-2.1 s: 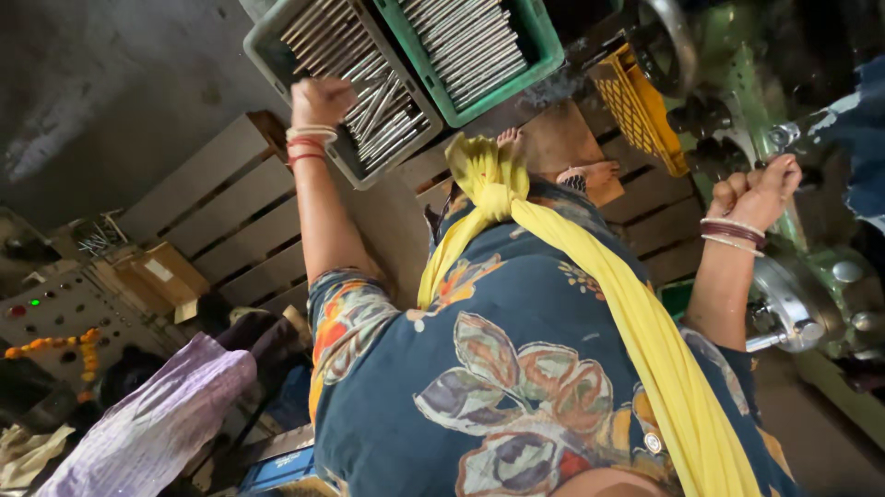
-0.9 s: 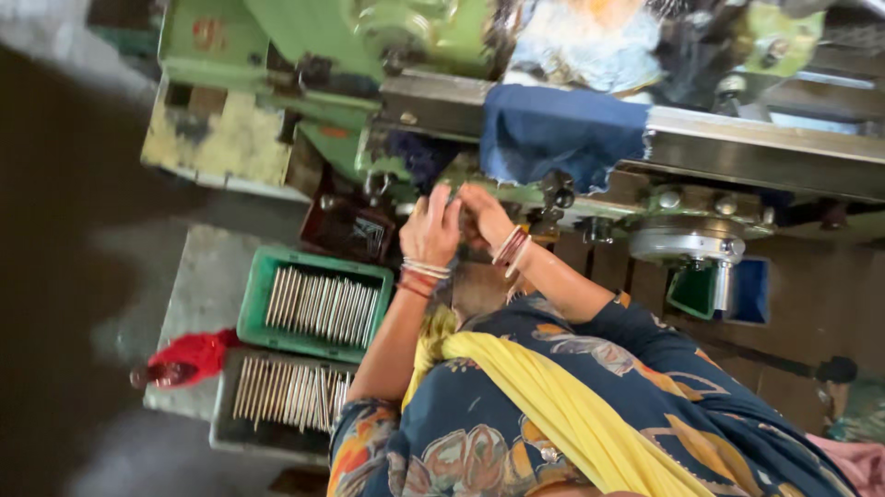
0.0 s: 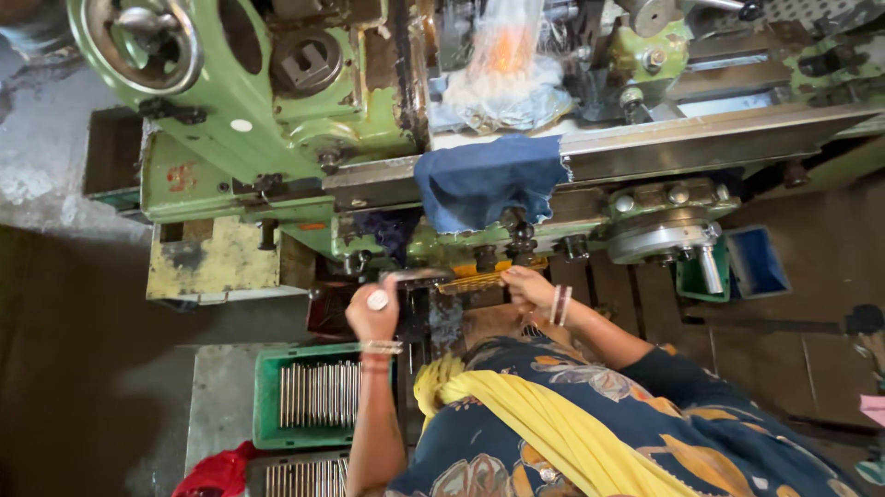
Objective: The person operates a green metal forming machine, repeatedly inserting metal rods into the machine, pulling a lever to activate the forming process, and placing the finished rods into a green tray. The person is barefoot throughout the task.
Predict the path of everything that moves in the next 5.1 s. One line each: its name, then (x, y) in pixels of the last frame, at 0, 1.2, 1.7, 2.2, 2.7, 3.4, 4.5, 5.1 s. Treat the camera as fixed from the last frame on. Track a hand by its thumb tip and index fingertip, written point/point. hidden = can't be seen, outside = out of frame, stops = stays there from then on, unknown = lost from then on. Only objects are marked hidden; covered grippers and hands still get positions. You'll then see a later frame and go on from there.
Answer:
steel rod: (378, 300) (480, 204) (541, 29) (519, 35) (513, 28) (529, 23) (523, 19) (516, 16)
small metal clamp collar: (378, 300) (479, 207) (491, 95) (500, 14) (496, 12) (500, 8) (489, 10) (485, 18)
metal lever with black knob: (723, 4) (723, 4) outside (697, 5) (697, 2) (703, 1) (698, 12) outside
small metal tightening key: (506, 277) (668, 160) hidden hidden hidden hidden hidden hidden
left hand: (392, 276)/(384, 294) (506, 170)/(482, 190) outside outside/(500, 3) outside/(503, 7) outside outside outside
right hand: (499, 272)/(502, 284) (661, 160)/(646, 144) outside outside outside outside (731, 19)/(737, 19) outside

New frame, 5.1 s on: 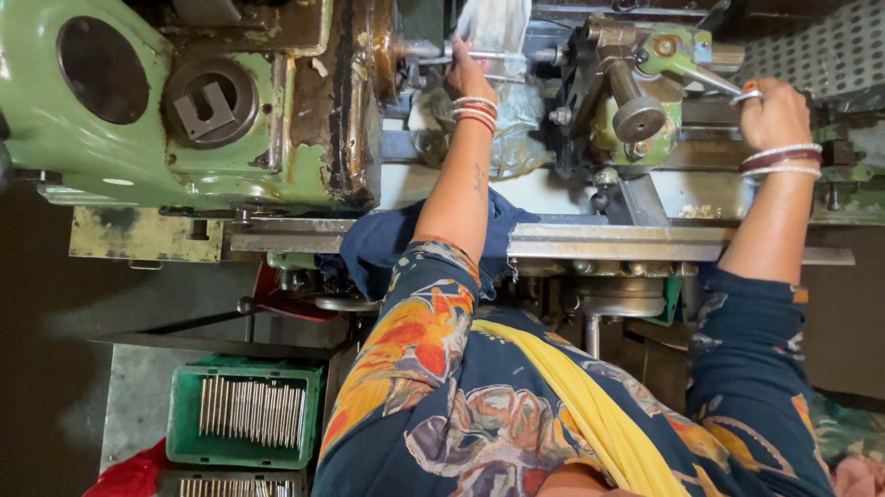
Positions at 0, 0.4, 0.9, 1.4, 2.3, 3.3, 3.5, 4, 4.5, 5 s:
steel rod: (495, 77) (490, 82) (488, 81) hidden hidden (332, 363) (356, 353) (305, 413) hidden hidden
steel rod: hidden hidden hidden hidden hidden hidden hidden hidden (274, 495) (224, 456)
small metal clamp collar: hidden hidden hidden hidden (249, 308) (351, 335) (354, 330) (468, 286) (467, 279) (415, 297)
metal lever with black knob: (708, 77) (707, 81) (701, 86) (726, 77) stops
left hand: (443, 15)/(465, 20) (441, 19)/(461, 19) (439, 13)/(464, 14) (527, 76)/(509, 79) (247, 296)/(236, 298) (352, 342)/(334, 333) (359, 340)/(349, 334) (310, 409)/(309, 406) outside (212, 446)/(228, 439)
right hand: (746, 82)/(743, 93) (737, 119)/(746, 92) (724, 121)/(728, 101) unknown

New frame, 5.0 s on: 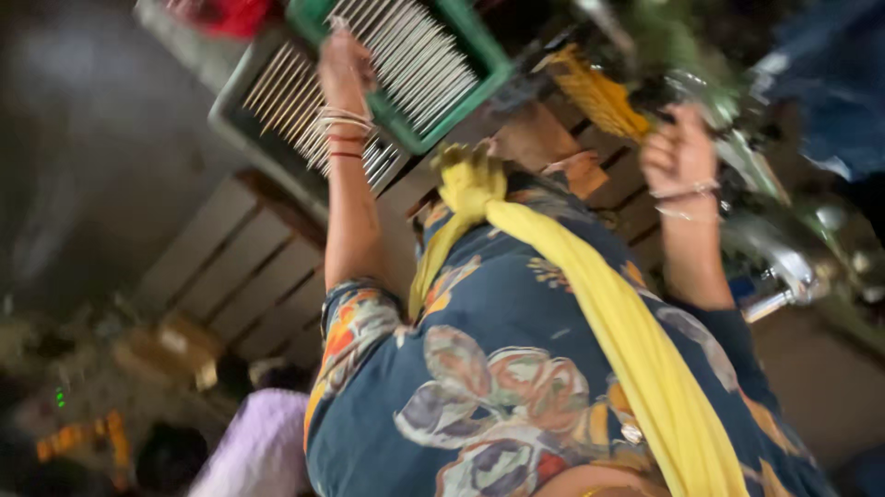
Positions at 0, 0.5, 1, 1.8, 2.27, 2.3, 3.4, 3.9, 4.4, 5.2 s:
steel rod: (351, 52) (613, 83) (584, 44) outside outside outside (617, 3) outside outside outside
small metal clamp collar: (687, 86) (663, 27) (679, 35) outside outside outside (616, 3) outside outside outside
small metal tightening key: hidden hidden hidden hidden hidden hidden (702, 206) outside hidden hidden
left hand: (350, 30)/(365, 39) (656, 50)/(675, 15) (711, 49)/(710, 19) outside/(547, 2) outside outside (684, 1)/(640, 15) outside outside outside
right hand: (681, 103)/(686, 112) (685, 54)/(665, 63) (709, 36)/(682, 50) (697, 196)/(694, 190) (641, 272)/(656, 266) (650, 265)/(663, 260) (694, 194)/(696, 193) outside outside outside

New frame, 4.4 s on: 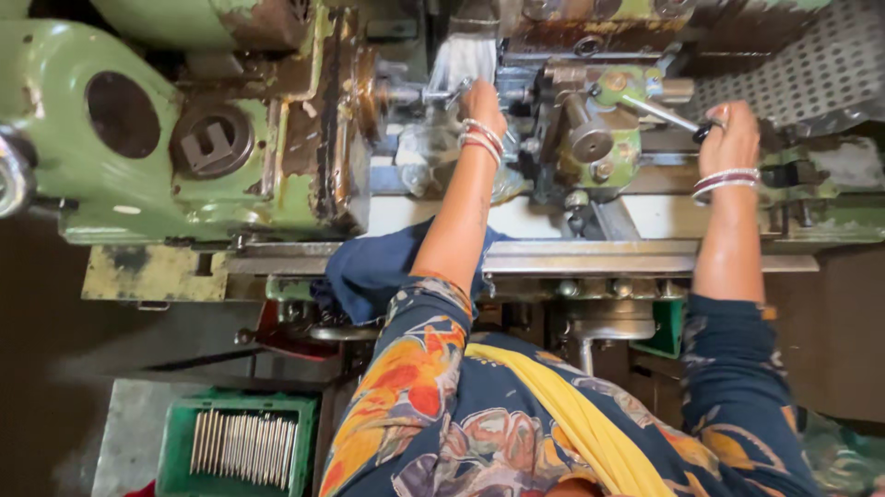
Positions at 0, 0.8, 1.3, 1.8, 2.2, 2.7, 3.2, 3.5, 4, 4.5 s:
steel rod: (454, 95) (479, 96) (472, 96) (472, 93) (474, 109) (468, 131) (474, 113) (472, 111) (471, 112) hidden
steel rod: (478, 105) (476, 109) (467, 99) (467, 100) (471, 92) (461, 111) (466, 97) stops
small metal clamp collar: (463, 87) (446, 88) (445, 84) (449, 82) (436, 81) (431, 96) stops
left hand: (485, 65)/(479, 76) (452, 65)/(462, 80) (450, 60)/(459, 68) (455, 54)/(468, 66) (433, 49)/(449, 58) (429, 66)/(442, 87) (423, 64)/(437, 69) (421, 63)/(444, 68) (419, 64)/(441, 65) (515, 111)/(496, 109)
right hand: (730, 111)/(718, 103) (707, 117)/(695, 121) (703, 110)/(691, 114) (697, 110)/(686, 114) (686, 131)/(683, 124) (702, 102)/(698, 100) (696, 96)/(689, 112) (694, 96)/(687, 107) (694, 135)/(694, 111) (819, 262)/(810, 258)

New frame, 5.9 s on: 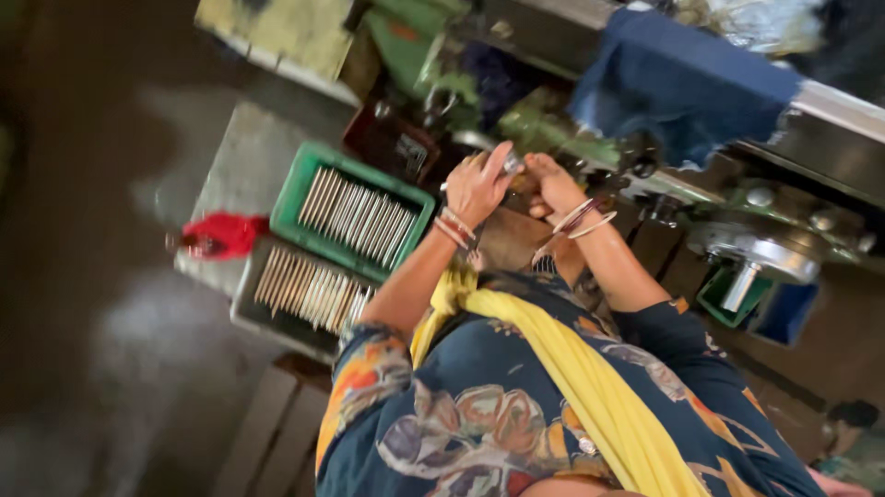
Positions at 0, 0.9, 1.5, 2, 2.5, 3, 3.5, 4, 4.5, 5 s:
steel rod: (473, 177) (438, 213) hidden hidden hidden hidden hidden hidden hidden hidden
steel rod: hidden hidden hidden (321, 301) (465, 174) (505, 164) (478, 158) (507, 163) (395, 170) (418, 149)
small metal clamp collar: (512, 163) (563, 137) (612, 146) (588, 138) (522, 130) (521, 118) (529, 155) (538, 192) (395, 170) (418, 149)
small metal tightening key: hidden hidden (629, 161) (608, 152) hidden hidden hidden hidden hidden (638, 246)
left hand: (515, 172)/(509, 143) (456, 200)/(450, 189) (342, 268)/(336, 259) (321, 300)/(319, 295) (471, 157)/(476, 137) (517, 132)/(520, 111) (533, 174)/(530, 155) (563, 195)/(533, 191) (417, 146)/(402, 174) (444, 127)/(422, 152)
right hand: (529, 157)/(524, 168) (580, 148)/(580, 155) (625, 158)/(625, 167) (601, 145)/(600, 155) (537, 139)/(533, 150) (554, 120)/(546, 133) (528, 159)/(530, 184) (548, 171)/(543, 197) (664, 295)/(668, 296) (624, 228)/(624, 227)

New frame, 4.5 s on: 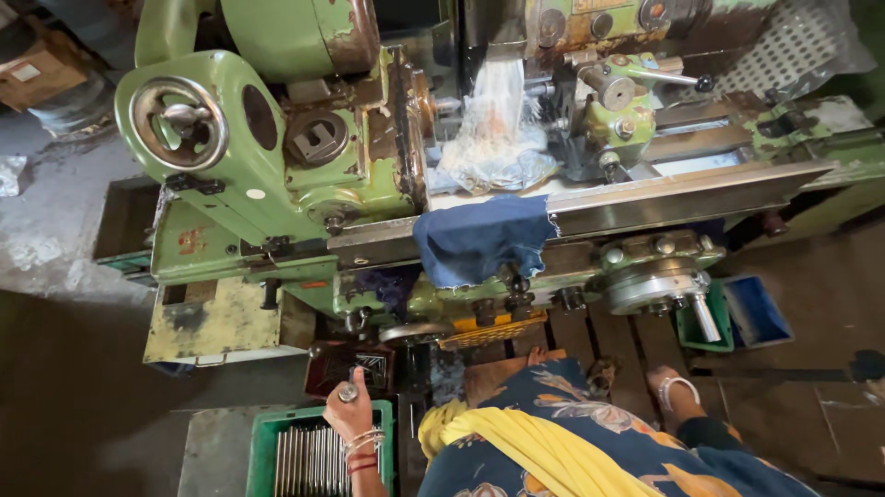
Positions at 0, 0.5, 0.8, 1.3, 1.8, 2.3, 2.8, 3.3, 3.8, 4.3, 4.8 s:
steel rod: hidden (494, 100) (494, 100) (494, 100) (494, 100) (500, 102) (501, 99) (503, 100) (505, 110) stops
steel rod: (347, 393) (355, 366) (352, 375) (455, 167) (530, 99) (515, 97) (511, 95) (511, 93) (507, 90) stops
small metal clamp collar: (347, 393) (355, 366) (352, 375) (455, 167) (504, 81) (490, 84) (486, 84) (487, 83) (477, 83) (477, 94) (475, 94)
small metal tightening key: hidden (573, 336) (567, 349) (662, 146) hidden hidden hidden hidden hidden hidden hidden
left hand: (356, 364)/(355, 393) (367, 338)/(360, 367) (365, 348)/(358, 374) (486, 141)/(484, 158) (509, 64)/(509, 75) (494, 63)/(494, 79) (489, 62)/(488, 74) (488, 60)/(486, 78) (479, 59)/(488, 68) (473, 69)/(482, 75) (470, 69)/(481, 70)
right hand: (631, 362)/(637, 361) (552, 329)/(554, 328) (550, 345)/(550, 344) (652, 153)/(645, 145) (694, 63)/(691, 56) (694, 73)/(693, 72) (696, 65)/(695, 69) (695, 65)/(695, 70) (692, 77)/(695, 87) (698, 66)/(696, 70) (691, 89)/(696, 86)

